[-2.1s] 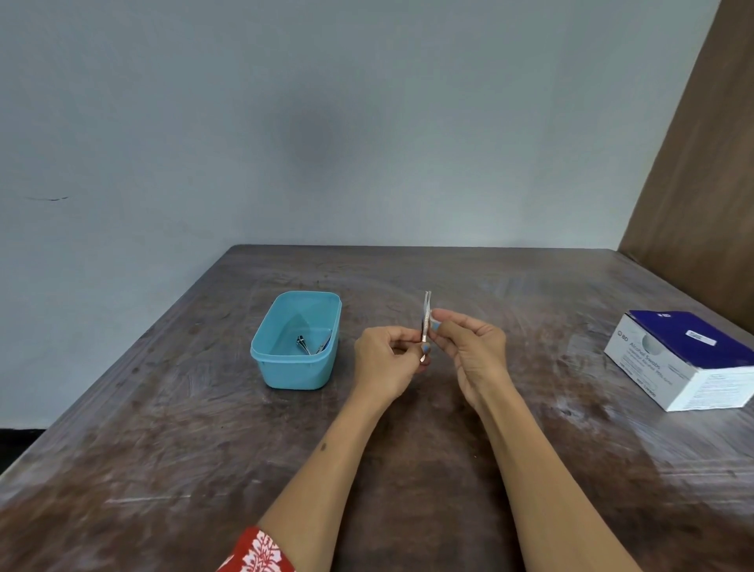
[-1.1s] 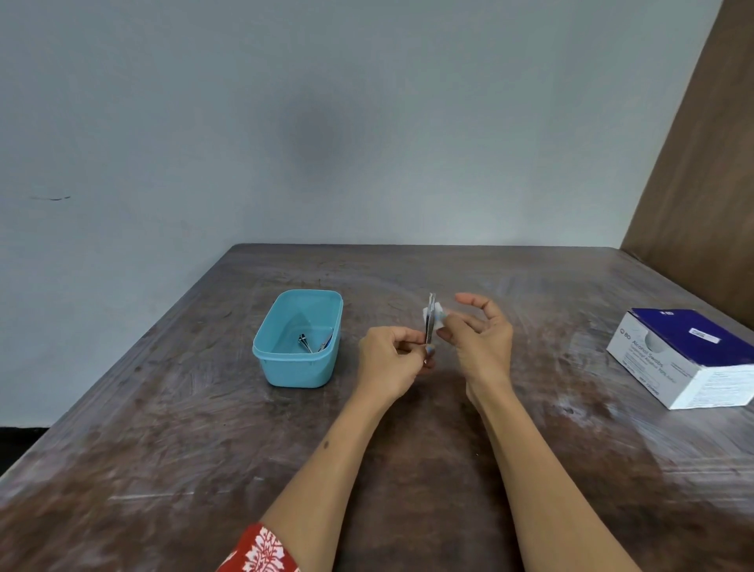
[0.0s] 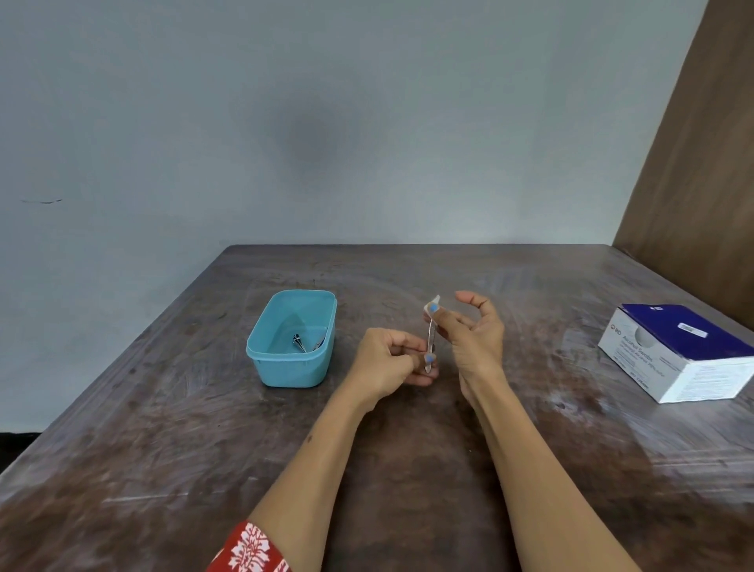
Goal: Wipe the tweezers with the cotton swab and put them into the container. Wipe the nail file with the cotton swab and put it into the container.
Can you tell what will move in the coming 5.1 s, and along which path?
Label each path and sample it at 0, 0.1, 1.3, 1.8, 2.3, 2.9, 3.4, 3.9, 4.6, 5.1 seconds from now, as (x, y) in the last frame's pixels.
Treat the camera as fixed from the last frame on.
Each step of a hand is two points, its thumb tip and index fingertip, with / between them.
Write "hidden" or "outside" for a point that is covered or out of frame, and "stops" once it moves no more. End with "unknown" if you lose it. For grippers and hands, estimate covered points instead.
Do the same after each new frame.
metal tweezers: (431, 334) (430, 331) (416, 311) (421, 305) (405, 317) (402, 311) (408, 299) (305, 309) (308, 326) (310, 338)
white cotton swab pad: (432, 305) (431, 303) (412, 319) (418, 314) (411, 324) (402, 335) (402, 342) (407, 335) (414, 328) (420, 321)
blue-handled nail file: hidden hidden hidden hidden hidden hidden hidden (374, 357) (374, 357) (390, 335)
left hand: (429, 360)/(433, 350) (429, 356)/(433, 346) (415, 340)/(419, 333) (420, 339)/(424, 331) (409, 314)/(410, 305) (406, 309)/(400, 298) (414, 300)/(416, 287) (318, 306)/(303, 301) (310, 292)/(319, 303) (368, 360)/(375, 346)
right hand: (427, 309)/(454, 295) (424, 308)/(452, 296) (407, 324)/(417, 310) (415, 316)/(417, 311) (403, 324)/(397, 315) (392, 335)/(394, 332) (396, 343)/(398, 341) (400, 333)/(404, 335) (412, 325)/(414, 325) (419, 321)/(419, 314)

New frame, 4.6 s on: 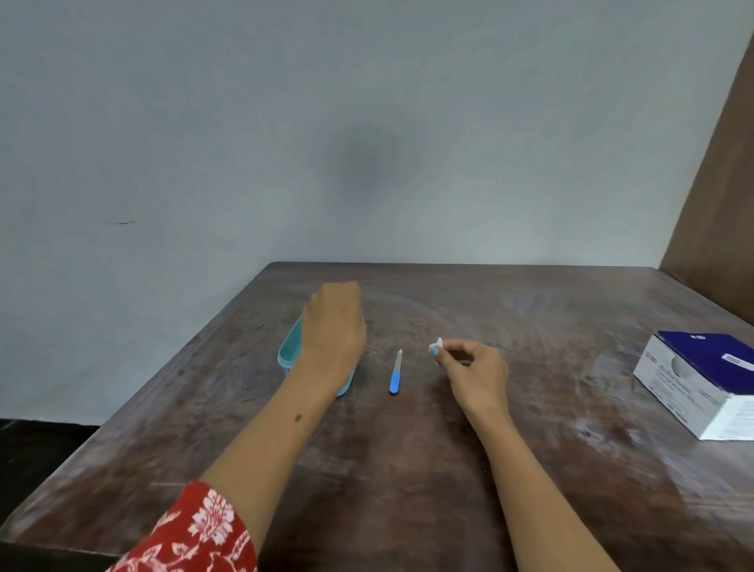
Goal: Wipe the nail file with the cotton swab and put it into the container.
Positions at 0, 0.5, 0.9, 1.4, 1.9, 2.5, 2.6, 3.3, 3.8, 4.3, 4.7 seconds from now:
white cotton swab pad: (436, 346) (442, 340) (457, 330) (439, 329) (429, 334) (431, 332) (435, 332) (437, 336) (441, 332) (445, 331) (438, 336)
blue-handled nail file: (396, 373) (413, 351) (425, 335) (431, 337) (430, 336) (433, 344) (436, 346) (438, 352) stops
left hand: (337, 307)/(344, 317) (390, 374)/(397, 361) (424, 351)/(421, 337) (427, 362)/(427, 342) (425, 359)/(427, 340) (433, 362)/(432, 349) (437, 367)/(437, 356) (441, 372)/(440, 362) stops
right hand: (434, 343)/(436, 343) (441, 339)/(441, 333) (456, 332)/(458, 323) (438, 333)/(441, 324) (431, 335)/(430, 326) (432, 328)/(432, 325) (437, 327)/(436, 325) (442, 328)/(437, 332) (445, 327)/(442, 330) (450, 324)/(446, 331) (443, 331)/(440, 335)

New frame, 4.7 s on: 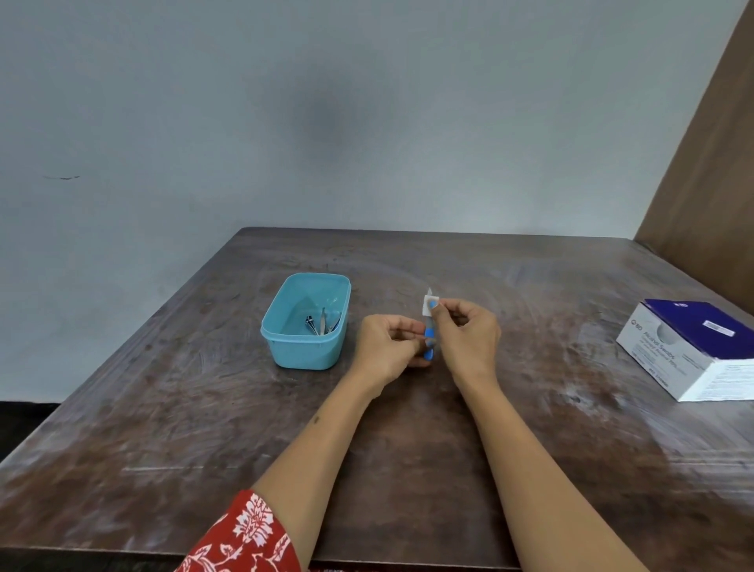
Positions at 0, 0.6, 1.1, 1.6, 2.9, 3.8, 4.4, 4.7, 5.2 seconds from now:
white cotton swab pad: (430, 305) (441, 299) (439, 298) (449, 291) (426, 302) (422, 307) (434, 295) (428, 300) (430, 310)
blue-handled nail file: (429, 324) (438, 330) (439, 327) (442, 331) (423, 313) (422, 310) (434, 326) (429, 321) (411, 309)
left hand: (430, 343)/(430, 333) (436, 347)/(437, 339) (439, 346)/(439, 335) (439, 348)/(439, 338) (421, 333)/(422, 318) (417, 337)/(422, 315) (439, 351)/(439, 335) (433, 346)/(437, 332) (414, 333)/(416, 317)
right hand: (436, 300)/(432, 304) (447, 292)/(441, 301) (446, 293)/(439, 303) (457, 290)/(452, 292) (432, 306)/(428, 300) (424, 309)/(423, 308) (442, 301)/(438, 291) (436, 304)/(434, 296) (433, 308)/(433, 307)

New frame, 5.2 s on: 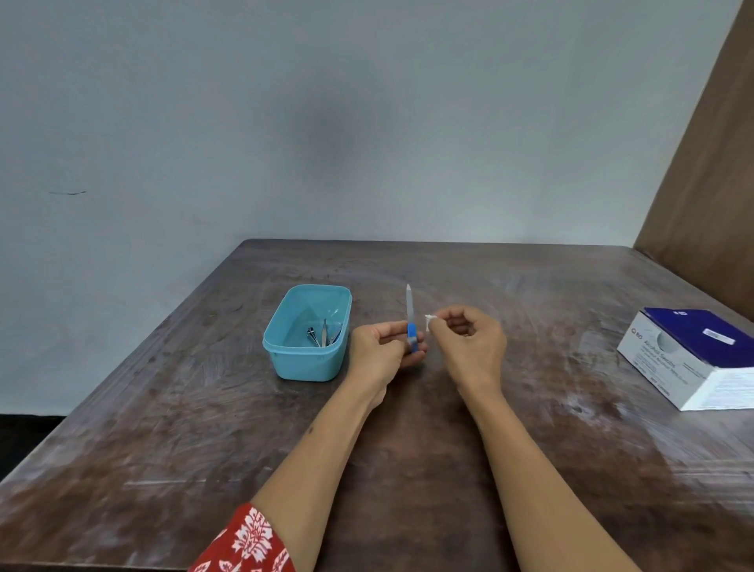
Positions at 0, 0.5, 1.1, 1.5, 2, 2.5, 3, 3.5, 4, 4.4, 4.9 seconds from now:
white cotton swab pad: (430, 321) (415, 327) (428, 319) (426, 319) (425, 324) (425, 323) (437, 323) (414, 332) stops
left hand: (415, 343)/(417, 327) (417, 331)/(413, 319) (413, 328)/(412, 318) (417, 326)/(416, 316) (419, 328)/(416, 316) (425, 327)/(419, 316) (411, 328)/(415, 320) (408, 334)/(411, 313) (414, 335)/(414, 314) (406, 315)/(409, 307) (404, 313)/(407, 306)
right hand: (433, 319)/(433, 317) (414, 327)/(415, 319) (421, 326)/(421, 308) (431, 314)/(429, 308) (430, 319)/(430, 313) (426, 324)/(443, 309) (452, 319)/(474, 304) (429, 322)/(437, 306) (412, 327)/(433, 316) stops

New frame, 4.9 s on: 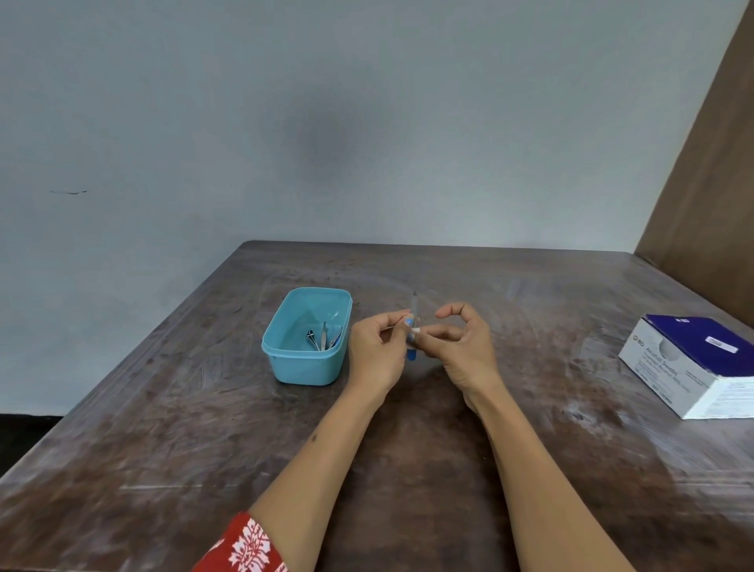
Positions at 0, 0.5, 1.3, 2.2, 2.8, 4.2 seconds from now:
blue-handled nail file: (413, 327) (410, 322) (408, 319) (409, 322) (409, 322) (375, 268)
left hand: (405, 317)/(408, 310) (402, 312)/(408, 303) (399, 311)/(401, 302) (403, 313)/(406, 305) (403, 313)/(407, 300) (367, 267)/(370, 260)

